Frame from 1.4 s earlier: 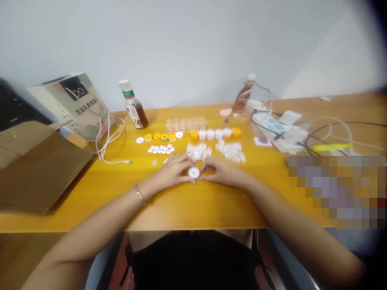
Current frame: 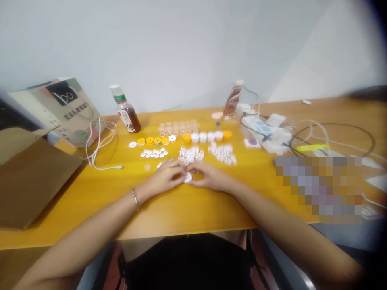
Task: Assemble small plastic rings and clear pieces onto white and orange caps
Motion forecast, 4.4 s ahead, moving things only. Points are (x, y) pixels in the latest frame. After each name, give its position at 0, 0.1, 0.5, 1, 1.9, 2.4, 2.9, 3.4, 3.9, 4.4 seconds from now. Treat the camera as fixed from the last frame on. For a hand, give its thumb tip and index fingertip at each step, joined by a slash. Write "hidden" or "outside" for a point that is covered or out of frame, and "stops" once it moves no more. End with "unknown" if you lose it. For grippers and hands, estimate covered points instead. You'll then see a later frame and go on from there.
small clear plastic piece: (148, 168) (148, 168) (148, 168) (148, 168) (148, 167) (148, 165) (165, 165) (186, 169) stops
left hand: (187, 178)/(187, 178) (186, 177)/(187, 177) (156, 149)/(158, 148) (139, 155)/(142, 155) (148, 166)/(149, 167) (148, 167)/(149, 167) (165, 167)/(166, 168) (185, 169)/(185, 171) (185, 170)/(185, 172) (186, 173)/(190, 172)
right hand: (190, 182)/(187, 174) (190, 182)/(187, 175) (191, 182)/(189, 176) (190, 182)/(188, 174) (189, 182)/(187, 176) (190, 182)/(188, 175) (188, 177)/(189, 167) (188, 173)/(188, 172) stops

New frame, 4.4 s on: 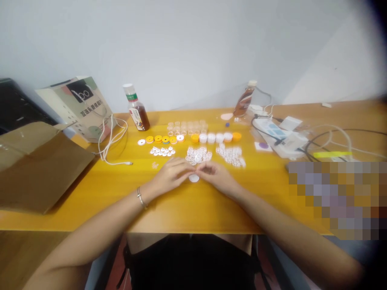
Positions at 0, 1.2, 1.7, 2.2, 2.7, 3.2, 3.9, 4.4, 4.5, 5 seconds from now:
left hand: (193, 173)/(197, 172) (193, 177)/(195, 176) (194, 177)/(196, 176) (186, 181)/(195, 173) (186, 184)/(196, 177) (186, 185)/(197, 177) (185, 185)/(196, 180) (171, 164)/(176, 162) (172, 165)/(176, 163) (175, 168)/(176, 166)
right hand: (195, 172)/(197, 173) (197, 180)/(198, 172) (198, 180)/(198, 175) (198, 180)/(198, 176) (197, 181)/(195, 177) (197, 181)/(194, 178) (197, 181)/(196, 182) (198, 181)/(196, 176) stops

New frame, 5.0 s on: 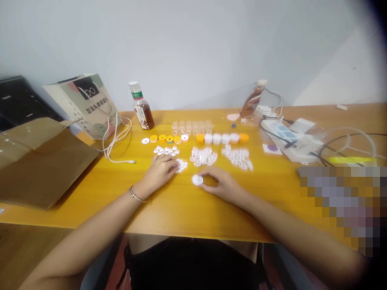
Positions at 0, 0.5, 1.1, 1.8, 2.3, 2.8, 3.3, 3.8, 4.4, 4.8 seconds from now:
small white plastic ring: (178, 167) (186, 168) (195, 177) (195, 178) hidden hidden hidden hidden hidden hidden
left hand: (178, 168)/(179, 166) (185, 172)/(188, 170) (195, 178)/(195, 179) (193, 183)/(196, 182) (191, 181)/(197, 178) (174, 175)/(172, 172) (179, 175)/(183, 176) (190, 179)/(192, 180) (194, 179)/(194, 183) (194, 180)/(193, 182)

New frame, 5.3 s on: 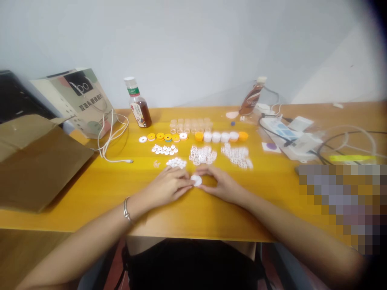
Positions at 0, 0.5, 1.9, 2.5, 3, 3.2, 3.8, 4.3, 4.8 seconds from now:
white round cap: (196, 180) (196, 180) (203, 175) stops
orange round cap: (199, 137) (199, 137) (199, 137) (200, 135) (186, 160) (188, 162) (192, 169) (196, 172) (197, 174)
left hand: (192, 188)/(197, 186) (189, 191)/(196, 188) (200, 176)/(199, 175) (202, 137)/(203, 132) (183, 160)/(189, 152) (184, 163)/(191, 157) (191, 174)/(195, 165) (197, 177)/(198, 171) (200, 180)/(198, 175)

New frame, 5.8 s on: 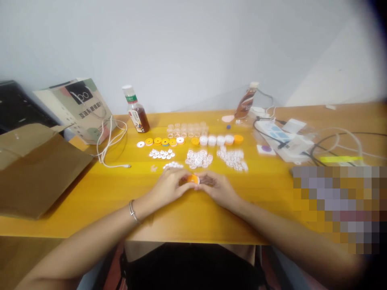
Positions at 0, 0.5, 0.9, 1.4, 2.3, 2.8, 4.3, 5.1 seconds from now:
orange round cap: (193, 180) (193, 180) (193, 182) (193, 188) stops
white spoked plastic insert: hidden hidden hidden hidden (227, 158) (210, 164) (191, 169) (192, 175)
left hand: (198, 185)/(192, 182) (195, 186)/(193, 177) (195, 188)/(197, 178) (196, 195)/(197, 184) (195, 183)/(193, 176) (189, 171)/(193, 168) (186, 168)/(189, 161) (188, 174)/(196, 172)
right hand: (195, 186)/(194, 179) (196, 182)/(193, 176) (196, 184)/(192, 179) (232, 150)/(232, 151) (227, 156)/(226, 158) (211, 160)/(213, 161) (197, 175)/(199, 169) (195, 178)/(196, 174)

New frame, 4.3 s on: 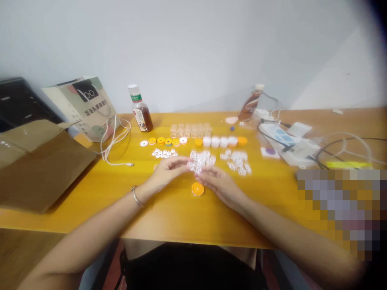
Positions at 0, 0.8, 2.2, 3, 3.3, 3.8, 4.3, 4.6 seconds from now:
white spoked plastic ring: hidden hidden hidden hidden hidden (190, 163) (193, 168) (191, 178)
left hand: (190, 168)/(192, 161) (192, 174)/(200, 172) (193, 174)/(198, 175) (187, 165)/(193, 162) (187, 164)/(191, 162) (187, 165)/(189, 165) (190, 165)/(192, 164) (192, 162)/(194, 159)
right hand: (200, 175)/(203, 170) (199, 179)/(199, 175) (198, 180)/(200, 179) (201, 172)/(202, 172) (199, 172)/(201, 174) (200, 172)/(200, 170) stops

